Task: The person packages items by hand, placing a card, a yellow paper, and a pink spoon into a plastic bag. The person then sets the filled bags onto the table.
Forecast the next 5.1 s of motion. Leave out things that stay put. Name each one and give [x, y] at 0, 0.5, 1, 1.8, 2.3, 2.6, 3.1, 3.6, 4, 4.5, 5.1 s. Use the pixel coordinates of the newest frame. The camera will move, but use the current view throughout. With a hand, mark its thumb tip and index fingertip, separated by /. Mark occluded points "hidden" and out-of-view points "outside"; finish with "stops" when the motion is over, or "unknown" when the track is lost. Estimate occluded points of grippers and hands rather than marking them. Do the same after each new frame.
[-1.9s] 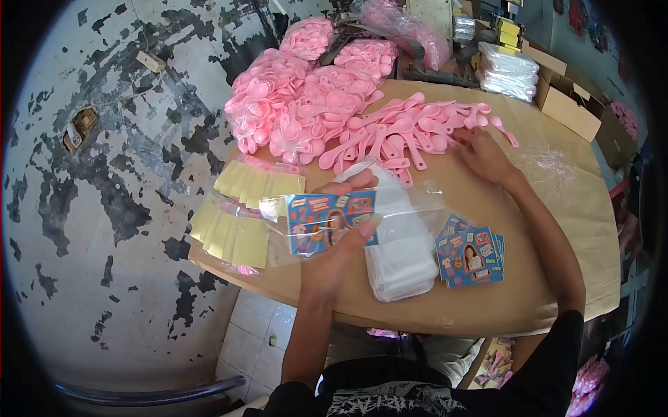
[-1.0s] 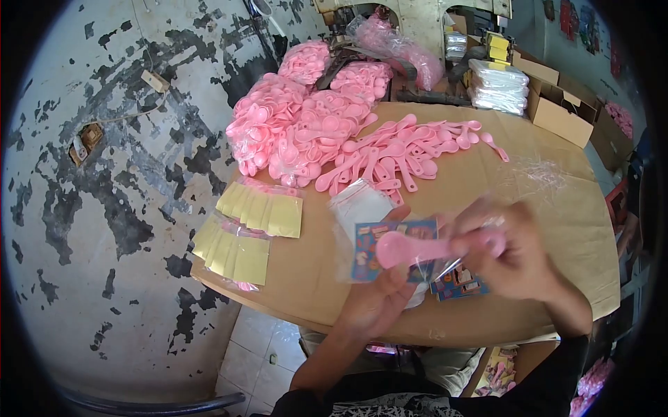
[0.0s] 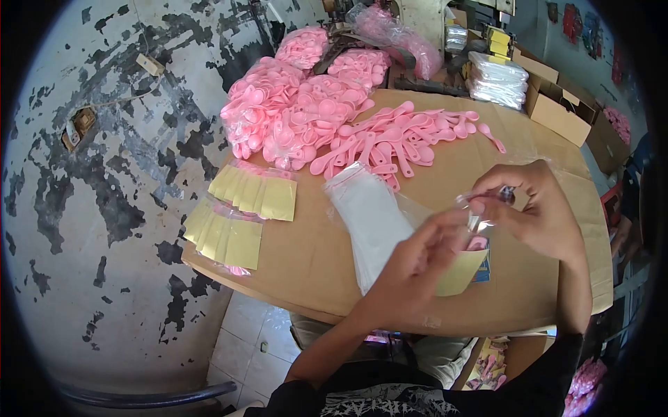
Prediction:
blue picture card with yellow back: [459, 271] [448, 273] [450, 284] [433, 257] [425, 256] [426, 255] [422, 257] [425, 270] [327, 266] [244, 249] [260, 235]
clear plastic bag: [464, 250] [454, 254] [455, 264] [433, 230] [425, 238] [426, 248] [422, 251] [424, 261] [325, 261] [243, 249] [260, 235]
pink plastic spoon: [476, 244] [465, 242] [467, 253] [442, 224] [426, 222] [429, 218] [433, 222] [437, 227] [327, 224] hidden hidden
left hand: [457, 238]/[466, 215] [438, 220]/[442, 192] [444, 237]/[444, 203] [406, 209]/[409, 179] [408, 215]/[417, 201] [414, 226]/[423, 205] [404, 228]/[418, 220] [424, 248]/[411, 238] [314, 238]/[310, 227] [242, 228]/[230, 220] [272, 241]/[255, 217]
right hand: [482, 211]/[477, 197] [456, 205]/[455, 187] [458, 208]/[467, 198] [479, 176]/[466, 164] [446, 229]/[436, 219] [444, 222]/[434, 213] [462, 226]/[440, 227] [467, 229]/[447, 237] [482, 210]/[474, 219] [472, 220]/[460, 223] [471, 217]/[461, 220]

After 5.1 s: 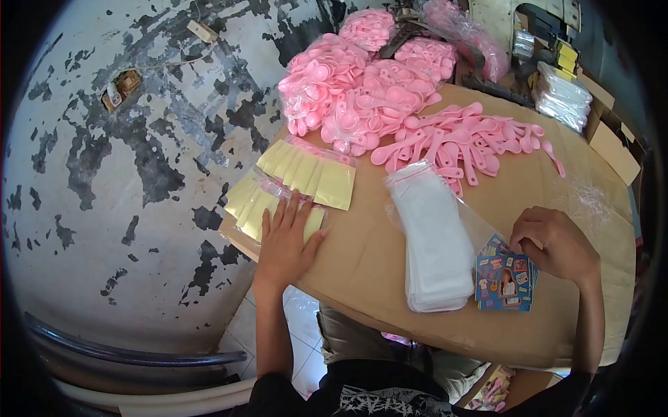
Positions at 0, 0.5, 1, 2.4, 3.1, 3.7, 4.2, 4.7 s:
clear plastic bag: [310, 222] [311, 236] stops
left hand: [321, 230]/[306, 200] [257, 191]/[239, 181] [255, 182]/[237, 175] [270, 235]/[238, 214] [289, 239]/[241, 210] [316, 263]/[296, 213] [425, 308]/[443, 264] [428, 310]/[444, 264]
right hand: [529, 244]/[520, 245] [522, 251]/[515, 252] [525, 223]/[520, 220] [520, 224]/[519, 222] [514, 232]/[516, 232] [515, 232]/[516, 230] [477, 228]/[485, 205] [497, 203]/[487, 196]

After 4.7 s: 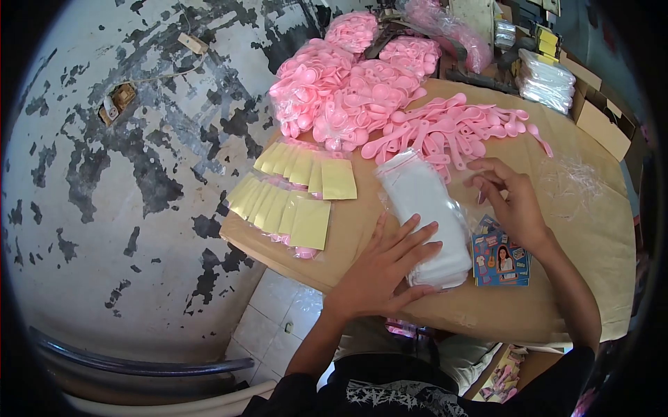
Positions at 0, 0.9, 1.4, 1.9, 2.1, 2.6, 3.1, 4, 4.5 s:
blue picture card with yellow back: [500, 259] [504, 255] [501, 210] [485, 230] [480, 259] [475, 259] [459, 255] [325, 231] [339, 233]
clear plastic bag: [468, 203] [361, 208] [341, 229] [365, 232] [427, 247] [406, 236] [470, 257] [344, 228] [355, 231]
left hand: [425, 290]/[436, 244] [400, 226]/[424, 206] [397, 226]/[387, 205] [431, 232]/[424, 216] [453, 254]/[451, 236] [477, 261]/[483, 234] [505, 278]/[482, 207] [341, 235]/[330, 197] [352, 228]/[346, 204]
right hand: [482, 181]/[472, 176] [511, 252]/[511, 228] [514, 216]/[510, 208] [500, 242]/[495, 227] [496, 266]/[489, 254] [499, 268]/[484, 255] [489, 260]/[479, 246] [473, 158]/[471, 156] [488, 154]/[486, 142]

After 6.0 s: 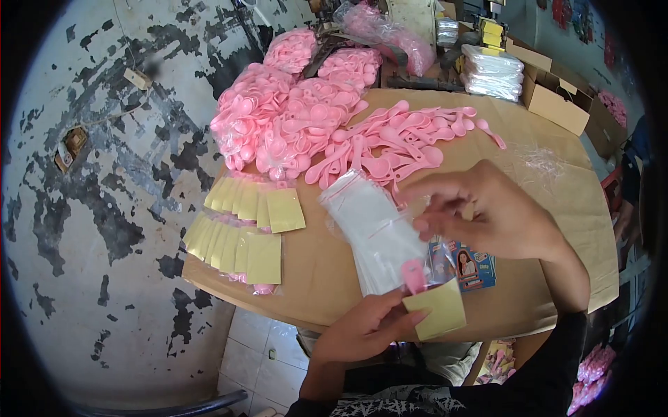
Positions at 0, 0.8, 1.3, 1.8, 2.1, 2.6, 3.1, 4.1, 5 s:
blue picture card with yellow back: [435, 310] [396, 333] [410, 330] [394, 299] [383, 300] [396, 293] [376, 290] [388, 288] [398, 317]
clear plastic bag: [423, 276] [400, 301] [401, 294] [383, 265] [375, 267] [390, 263] [374, 272] [385, 277] [386, 317]
pink plastic spoon: [414, 278] [393, 296] [387, 300] [374, 263] [369, 263] [383, 255] [365, 250] [374, 253] [358, 317]
left hand: [417, 309]/[426, 286] [382, 270]/[386, 245] [356, 272]/[373, 247] [332, 233]/[343, 209] [337, 230]/[346, 204] [349, 226]/[356, 198] [352, 231]/[359, 207] [361, 256]/[363, 255] [353, 318]/[365, 285]
right hand: [426, 223]/[408, 201] [404, 255]/[399, 244] [491, 155]/[485, 154] [480, 147]/[456, 138] [480, 179]/[466, 175] [426, 218]/[414, 199] [386, 249]/[372, 228] [426, 236]/[406, 250] [400, 303]/[387, 267]

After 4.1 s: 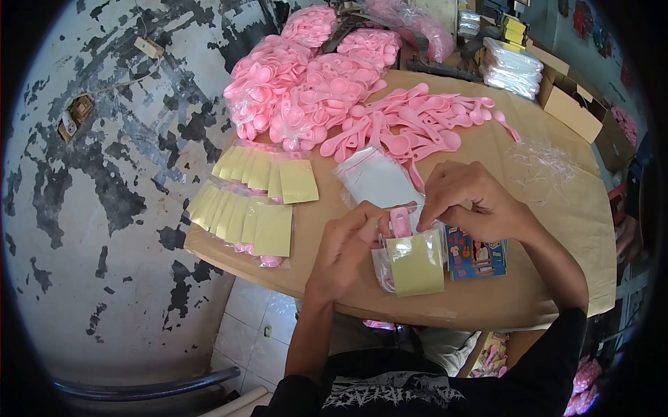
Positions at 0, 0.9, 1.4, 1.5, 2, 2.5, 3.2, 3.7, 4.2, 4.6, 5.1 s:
blue picture card with yellow back: [415, 263] [428, 289] [206, 144] [209, 141] [227, 149] [229, 150] [249, 145] [244, 150] stops
clear plastic bag: [412, 250] [416, 288] [202, 152] [205, 148] [225, 154] [227, 154] [247, 148] [241, 155] stops
pink plastic spoon: [401, 225] [383, 291] [198, 165] [201, 162] hidden hidden hidden [234, 172] stops
clear plastic bag: hidden hidden hidden hidden hidden hidden hidden [412, 208] [435, 181] [368, 217] [303, 237]
left hand: [382, 230]/[385, 229] [370, 295]/[385, 261] [201, 160]/[201, 170] [202, 156]/[203, 166] [226, 159]/[211, 153] [231, 162]/[227, 153] [247, 154]/[247, 149] [381, 287]/[397, 250] [403, 285]/[412, 239] [402, 235]/[410, 210] [361, 225]/[357, 209]
right hand: [448, 215]/[428, 227] [421, 281]/[409, 243] [457, 171]/[463, 163] [453, 176]/[457, 167] [452, 180]/[452, 167] [451, 177]/[450, 166] [455, 179]/[454, 173] [426, 207]/[436, 204] [445, 165]/[444, 169] [441, 240]/[448, 217] [475, 220]/[475, 211]

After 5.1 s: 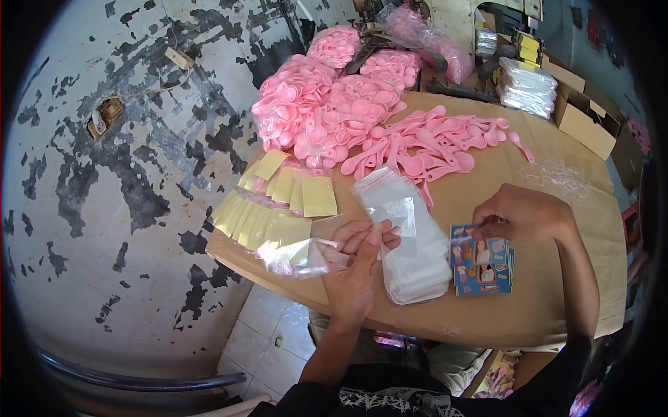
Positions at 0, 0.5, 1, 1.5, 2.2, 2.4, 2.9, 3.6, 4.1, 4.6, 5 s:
clear plastic bag: [318, 246] [391, 254] [411, 242] hidden hidden hidden hidden hidden hidden hidden hidden
stack of clear plastic bags: [407, 240] [407, 240] [407, 240] [389, 229] [354, 233] [367, 241] [367, 248] [373, 258] [374, 261] [328, 232] [359, 238]
stack of blue picture cards: [482, 263] [475, 280] [475, 280] [475, 280] [475, 280] [475, 280] [475, 280] [475, 280] [475, 280] [475, 280] hidden
left hand: [372, 237]/[368, 223] [423, 273]/[430, 252] [395, 267]/[390, 260] [406, 276]/[391, 236] [394, 302]/[370, 236] [395, 316]/[386, 261] [373, 320]/[363, 293] [377, 328]/[353, 292] [375, 331]/[347, 287] [351, 318]/[334, 250] [365, 225]/[367, 192]
right hand: [480, 238]/[482, 229] [452, 235]/[439, 208] [431, 209]/[432, 200] [413, 241]/[415, 207] [419, 237]/[383, 199] [399, 233]/[348, 222] [402, 244]/[359, 233] [410, 252]/[366, 243] [415, 258]/[377, 241] [392, 275]/[380, 207] [377, 265]/[406, 211]

